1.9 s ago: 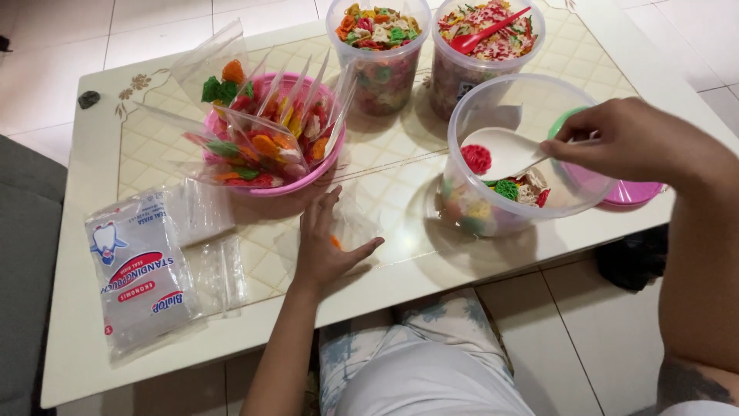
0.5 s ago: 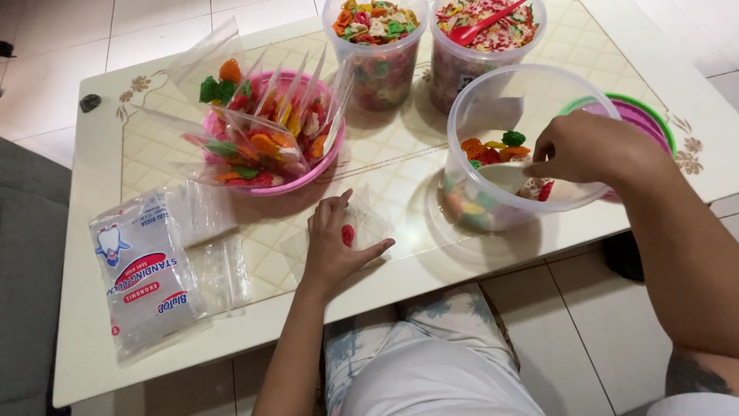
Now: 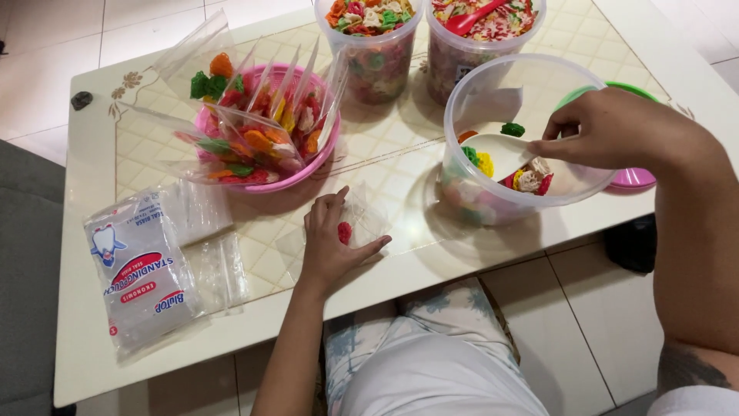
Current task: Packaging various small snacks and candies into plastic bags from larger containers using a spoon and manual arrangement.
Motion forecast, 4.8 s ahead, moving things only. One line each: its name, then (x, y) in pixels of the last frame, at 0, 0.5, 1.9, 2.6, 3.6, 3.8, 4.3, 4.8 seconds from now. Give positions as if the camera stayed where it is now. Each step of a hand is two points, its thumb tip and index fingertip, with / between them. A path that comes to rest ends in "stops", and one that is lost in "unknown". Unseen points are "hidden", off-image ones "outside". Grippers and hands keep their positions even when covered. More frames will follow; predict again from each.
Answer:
white plastic spoon: (517, 151) (536, 136) (517, 173) (520, 152) (493, 121) (520, 135) (508, 162) (529, 134)
yellow round cracker: (484, 164) (482, 149) (346, 237) (348, 236) hidden hidden hidden hidden
yellow round cracker: hidden hidden hidden (476, 162) (354, 239) (352, 236) (351, 235) (353, 244)
left hand: (388, 242)/(349, 189) (388, 242)/(350, 189) (387, 250)/(332, 185) (387, 249)/(336, 187) (401, 257)/(356, 192) (394, 252)/(349, 191) (392, 252)/(348, 190) (403, 255)/(349, 192)
right hand: (527, 150)/(558, 162) (557, 134)/(582, 150) (519, 171)/(532, 170) (532, 146)/(574, 164) (516, 125)/(545, 133) (543, 134)/(556, 137) (517, 156)/(538, 168) (555, 130)/(572, 135)

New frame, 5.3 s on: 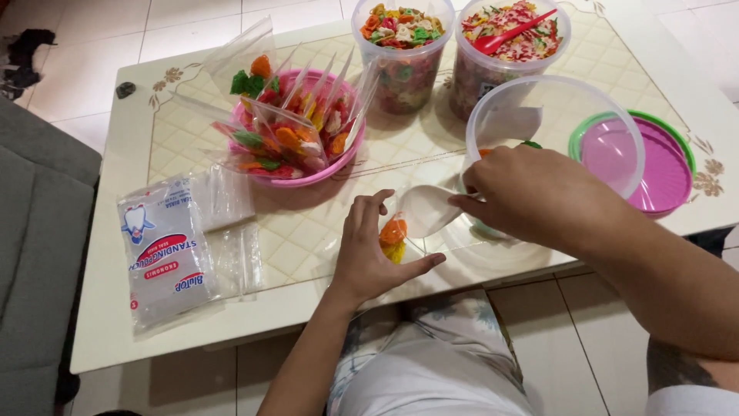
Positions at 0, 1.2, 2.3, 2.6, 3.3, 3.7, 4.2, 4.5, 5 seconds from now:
white plastic spoon: (443, 207) (556, 168) stops
clear zip pouch: (395, 237) (369, 215) (324, 211) (331, 214) (363, 219) (371, 212) (376, 218) (362, 213) (364, 246)
red round cracker: hidden (375, 244) (353, 244) (356, 250) (359, 261) (360, 265) (358, 261) (356, 258) hidden
yellow round cracker: (393, 250) (390, 216) (363, 220) (374, 231) (385, 246) (388, 253) (395, 257) (390, 251) (348, 290)
orange round cracker: (394, 230) (356, 225) (334, 234) (334, 235) hidden hidden hidden (353, 240) hidden
left hand: (438, 259)/(394, 194) (340, 207)/(330, 197) (327, 209)/(337, 190) (319, 202)/(338, 192) (372, 211)/(376, 201) (379, 221)/(379, 204) (387, 231)/(379, 208) (319, 209)/(350, 206) (374, 222)/(351, 199)
right hand: (455, 203)/(493, 206) (400, 243)/(392, 235) (388, 245)/(376, 221) (385, 260)/(383, 229) (379, 283)/(370, 241) (383, 290)/(371, 239) (379, 287)/(375, 257) (378, 281)/(370, 239) (398, 224)/(394, 213)

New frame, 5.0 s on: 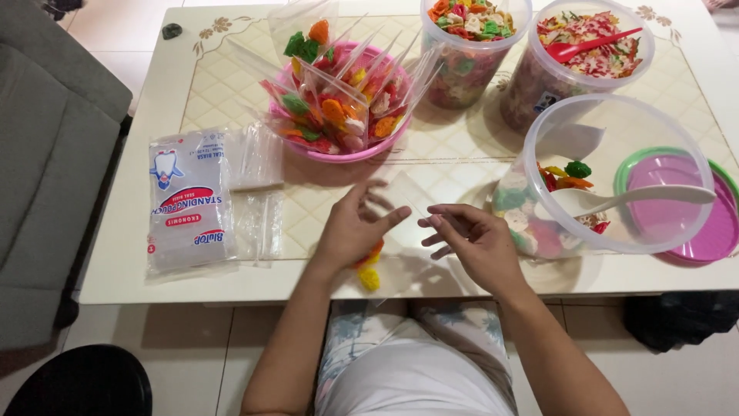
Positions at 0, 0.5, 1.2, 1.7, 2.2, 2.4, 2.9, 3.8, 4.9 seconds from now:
white plastic spoon: (624, 196) (624, 196) (624, 196) (608, 201) (588, 200) (584, 176) (583, 215) (595, 190) (584, 218)
clear zip pouch: (393, 237) (399, 225) (402, 232) (384, 228) (396, 228) (400, 227) (402, 226) (418, 225) (408, 231)
green round cracker: hidden hidden hidden hidden hidden hidden hidden (533, 195) (404, 233)
left hand: (409, 215)/(386, 187) (436, 264)/(405, 171) (426, 284)/(418, 188) (422, 263)/(407, 184) (425, 265)/(412, 185) (426, 264)/(413, 185) (424, 263)/(413, 185) (455, 269)/(435, 176) (443, 269)/(418, 183)
right hand: (433, 221)/(429, 209) (425, 232)/(438, 195) (432, 238)/(428, 217) (593, 210)/(583, 187) (602, 198)/(626, 217) (600, 177)/(612, 187) (597, 213)/(605, 214) (621, 195)/(623, 205) (596, 218)/(597, 220)

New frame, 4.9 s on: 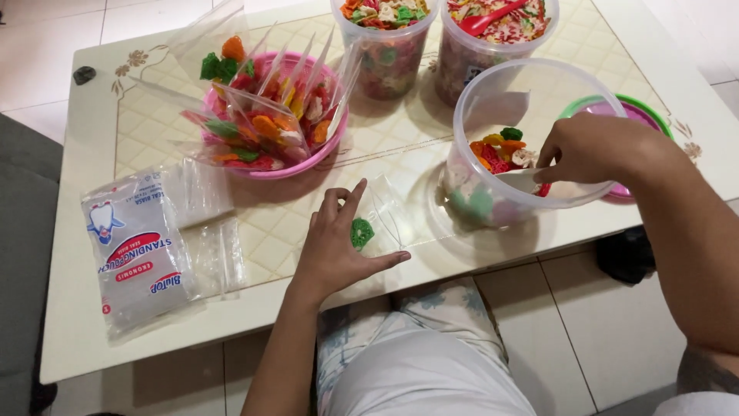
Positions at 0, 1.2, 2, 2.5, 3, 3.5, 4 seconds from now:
white plastic spoon: (529, 178) (498, 168) (538, 142) (526, 168) (529, 174) (523, 161) (534, 143)
red round cracker: hidden (441, 188) (368, 208) stops
left hand: (406, 259)/(364, 179) (420, 269)/(378, 181) (402, 252)/(360, 175) (402, 250)/(358, 175) (403, 252)/(360, 177) (398, 250)/(358, 175) (409, 253)/(365, 171)
right hand: (538, 177)/(540, 178) (515, 163)/(542, 175) (557, 142)/(571, 140) (539, 166)/(546, 167) (539, 169)/(547, 169) (536, 158)/(553, 169) (563, 141)/(578, 148)

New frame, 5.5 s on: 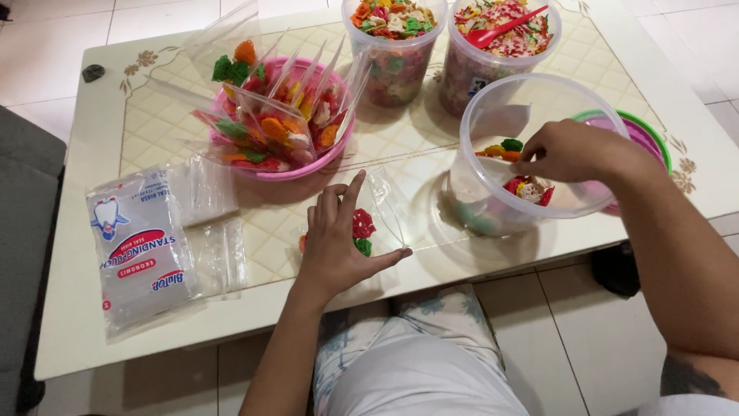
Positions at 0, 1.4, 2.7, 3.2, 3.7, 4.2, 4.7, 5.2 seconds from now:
white plastic spoon: (506, 169) (490, 148) (509, 178) (518, 179) (518, 181) (497, 205) (540, 148) (465, 193)
clear zip pouch: (364, 225) (362, 224) (363, 223) (363, 223) (363, 224) (364, 224) (362, 226) (396, 242)
red round cracker: (361, 223) (355, 223) (353, 226) (353, 226) (353, 226) (354, 226) (353, 230) (385, 249)
green round cracker: (363, 246) (360, 245) (360, 245) (360, 245) (360, 246) (361, 246) (360, 250) (394, 268)
white round cracker: hidden (373, 231) (370, 231) (369, 231) (370, 232) (371, 232) (369, 235) (402, 250)
white round cracker: hidden hidden hidden hidden hidden hidden (491, 156) (419, 210)
left hand: (407, 255)/(362, 172) (407, 250)/(357, 167) (403, 250)/(354, 170) (402, 250)/(354, 170) (401, 249)/(354, 171) (403, 250)/(357, 172) (403, 252)/(358, 175) (443, 275)/(395, 188)
right hand: (514, 168)/(519, 176) (513, 158)/(535, 149) (516, 177)/(520, 179) (528, 177)/(534, 179) (527, 179)/(532, 182) (521, 196)/(522, 201) (569, 146)/(573, 157) (485, 192)/(524, 201)

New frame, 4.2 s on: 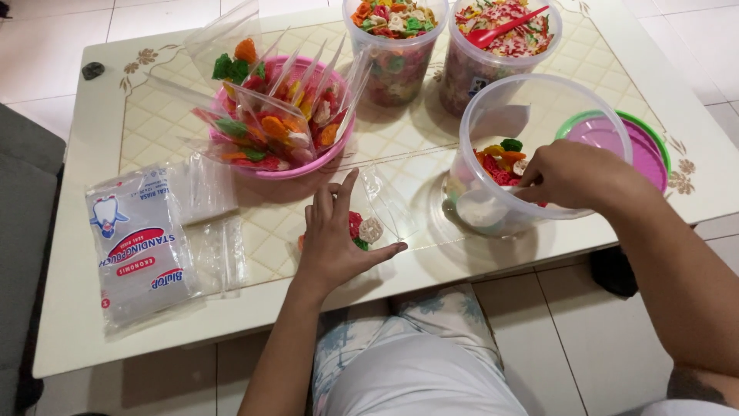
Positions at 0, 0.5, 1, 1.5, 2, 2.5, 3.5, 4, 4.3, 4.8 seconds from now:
white plastic spoon: (497, 203) (540, 146) (465, 191) (568, 141) (546, 167) stops
clear zip pouch: (364, 222) (362, 224) (396, 240) (351, 222) (356, 204) (358, 204) (349, 207) (360, 200) stops
yellow round cracker: hidden hidden hidden (343, 278) (386, 235) (373, 224) (373, 234) (371, 231) (372, 233) (377, 233)
green round cracker: hidden hidden hidden hidden (365, 221) (358, 221) (344, 221) (342, 211) (347, 214) (357, 218)
red round cracker: (353, 224) (352, 228) (384, 246) (369, 226) (358, 210) (345, 202) (329, 206) (344, 199) stops
green round cracker: (360, 244) (360, 247) (394, 265) (387, 227) (381, 198) (372, 196) (368, 214) (375, 213) stops
white round cracker: (371, 230) (369, 233) (402, 248) (358, 217) (364, 190) (353, 189) (362, 199) (373, 200) stops
white round cracker: hidden (490, 154) (418, 208) (345, 197) (337, 195) (335, 185) (328, 189) (339, 180) (347, 183) (349, 183)
left hand: (402, 248)/(356, 170) (403, 250)/(358, 173) (442, 273)/(395, 186) (400, 221)/(328, 163) (345, 186)/(342, 177) (361, 216)/(352, 187) (350, 197)/(348, 175) (364, 217)/(357, 195) (365, 218)/(357, 195) (356, 211)/(358, 189)
right hand: (521, 194)/(521, 199) (568, 145)/(572, 155) (484, 190)/(524, 199) (588, 149)/(593, 150) (415, 247)/(417, 214) (364, 234)/(368, 222) (364, 245)/(367, 226) (368, 240)/(369, 225) (362, 241)/(365, 222) (365, 243)/(362, 218)

